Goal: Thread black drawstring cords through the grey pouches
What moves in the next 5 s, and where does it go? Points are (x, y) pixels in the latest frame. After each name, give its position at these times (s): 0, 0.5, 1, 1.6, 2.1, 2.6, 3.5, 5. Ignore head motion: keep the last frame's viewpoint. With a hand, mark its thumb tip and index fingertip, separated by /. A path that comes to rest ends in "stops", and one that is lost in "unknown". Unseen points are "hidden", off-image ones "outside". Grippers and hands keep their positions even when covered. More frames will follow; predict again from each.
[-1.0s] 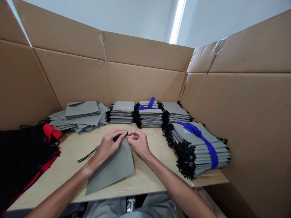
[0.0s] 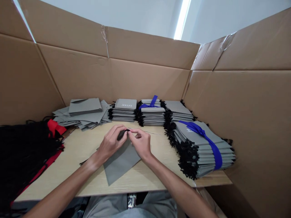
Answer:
grey INTEX pouch with black drawstring: (120, 156) (121, 156) (120, 164) (120, 160) (119, 161) (112, 163) (119, 161) (117, 160)

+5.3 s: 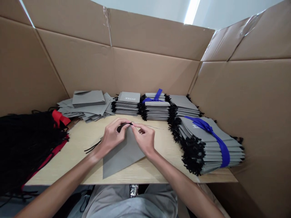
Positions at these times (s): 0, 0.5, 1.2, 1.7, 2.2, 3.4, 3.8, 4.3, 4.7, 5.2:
grey INTEX pouch with black drawstring: (121, 151) (120, 150) (115, 156) (111, 160) (111, 160) (118, 158) (119, 157) (121, 156) (121, 156) (122, 152)
left hand: (127, 123)/(130, 124) (127, 124)/(130, 126) (133, 129)/(132, 130) (135, 134)/(132, 134) (134, 133)/(131, 133) (133, 128)/(130, 129) (133, 128)/(129, 129) (135, 128)/(134, 125) (135, 128)/(134, 127) (133, 127)/(133, 125)
right hand: (132, 126)/(130, 125) (132, 128)/(130, 126) (134, 132)/(134, 132) (135, 136)/(134, 134) (133, 133)/(135, 133) (133, 129)/(132, 130) (133, 128)/(131, 129) (135, 127)/(133, 128) stops

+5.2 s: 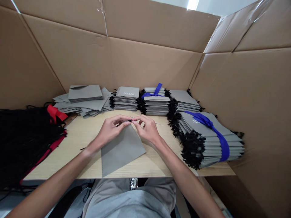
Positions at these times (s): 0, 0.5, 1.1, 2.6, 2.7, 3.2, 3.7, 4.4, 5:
grey INTEX pouch with black drawstring: (121, 147) (118, 146) (118, 150) (115, 153) stops
left hand: (132, 122)/(131, 120) (131, 124)/(132, 121) (132, 124)/(131, 121) (132, 126)/(133, 127) (132, 127)/(133, 128) (132, 126)/(133, 128) (132, 126)/(132, 128) (131, 126)/(130, 129) (132, 126)/(131, 129)
right hand: (133, 122)/(131, 122) (133, 123)/(131, 124) (135, 124)/(134, 122) (133, 126)/(132, 128) (134, 127)/(132, 129) (133, 127)/(132, 130) (136, 126)/(134, 128) stops

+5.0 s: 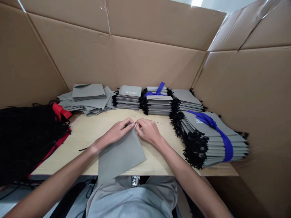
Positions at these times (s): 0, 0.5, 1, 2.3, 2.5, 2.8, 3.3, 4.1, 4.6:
grey INTEX pouch with black drawstring: (120, 152) (116, 149) (122, 141) (121, 137) (126, 136) (124, 135) (125, 142) (108, 148) (113, 145)
left hand: (135, 124)/(133, 128) (133, 128)/(134, 125) (123, 117)/(120, 124) (121, 115)/(120, 119) (124, 119)/(124, 120) (134, 107)/(133, 125) (117, 126)/(117, 123) (129, 130)/(127, 131) (134, 131)/(135, 133)
right hand: (137, 124)/(136, 125) (136, 128)/(136, 128) (142, 124)/(142, 126) (143, 121)/(141, 126) (144, 119)/(143, 125) (132, 116)/(133, 123) (165, 98)/(160, 107) (133, 137)/(133, 135) (138, 132)/(137, 132)

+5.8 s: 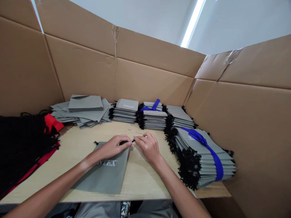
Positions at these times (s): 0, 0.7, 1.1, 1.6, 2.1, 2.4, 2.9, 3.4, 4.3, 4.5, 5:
grey INTEX pouch with black drawstring: (105, 168) (111, 157) (107, 165) (111, 167) (113, 168) (118, 166) (117, 165) (118, 161) (116, 170) (115, 170) (114, 167)
left hand: (133, 142)/(131, 149) (129, 138)/(131, 144) (134, 139)/(131, 145) (134, 139)/(132, 143) (127, 138)/(129, 141) (131, 136)/(133, 137) (130, 138)/(135, 137) (127, 137)/(133, 138) (132, 138)/(135, 139) (131, 137)/(135, 138) (129, 137)/(132, 140)
right hand: (135, 141)/(132, 139) (132, 142)/(131, 149) (130, 147)/(135, 140) (132, 142)/(134, 144) (133, 140)/(130, 141) (133, 140)/(132, 140) (134, 142)/(133, 140) (135, 140)/(133, 139) (135, 142)/(134, 140) (135, 143)/(133, 141) (135, 141)/(131, 142)

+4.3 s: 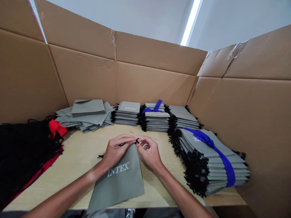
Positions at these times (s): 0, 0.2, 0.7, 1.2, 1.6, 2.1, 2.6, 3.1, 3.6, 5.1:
grey INTEX pouch with black drawstring: (118, 176) (117, 175) (116, 172) (114, 170) (112, 170) (110, 178) (111, 176) (113, 174) (112, 177) (111, 176)
left hand: (133, 141)/(136, 142) (132, 140)/(136, 141) (130, 140)/(134, 143) (128, 143)/(133, 144) (129, 144)/(135, 145) (135, 144)/(134, 147) (134, 142)/(133, 146) (136, 146)/(139, 144) (136, 145)/(136, 145) (135, 147)/(134, 149)
right hand: (136, 145)/(136, 143) (137, 146)/(135, 144) (137, 145)/(132, 145) (138, 146)/(131, 143) (137, 148)/(133, 147) (136, 146)/(138, 145) (136, 146)/(135, 145) (137, 144)/(137, 146) (140, 144)/(138, 145) (142, 148)/(140, 150)

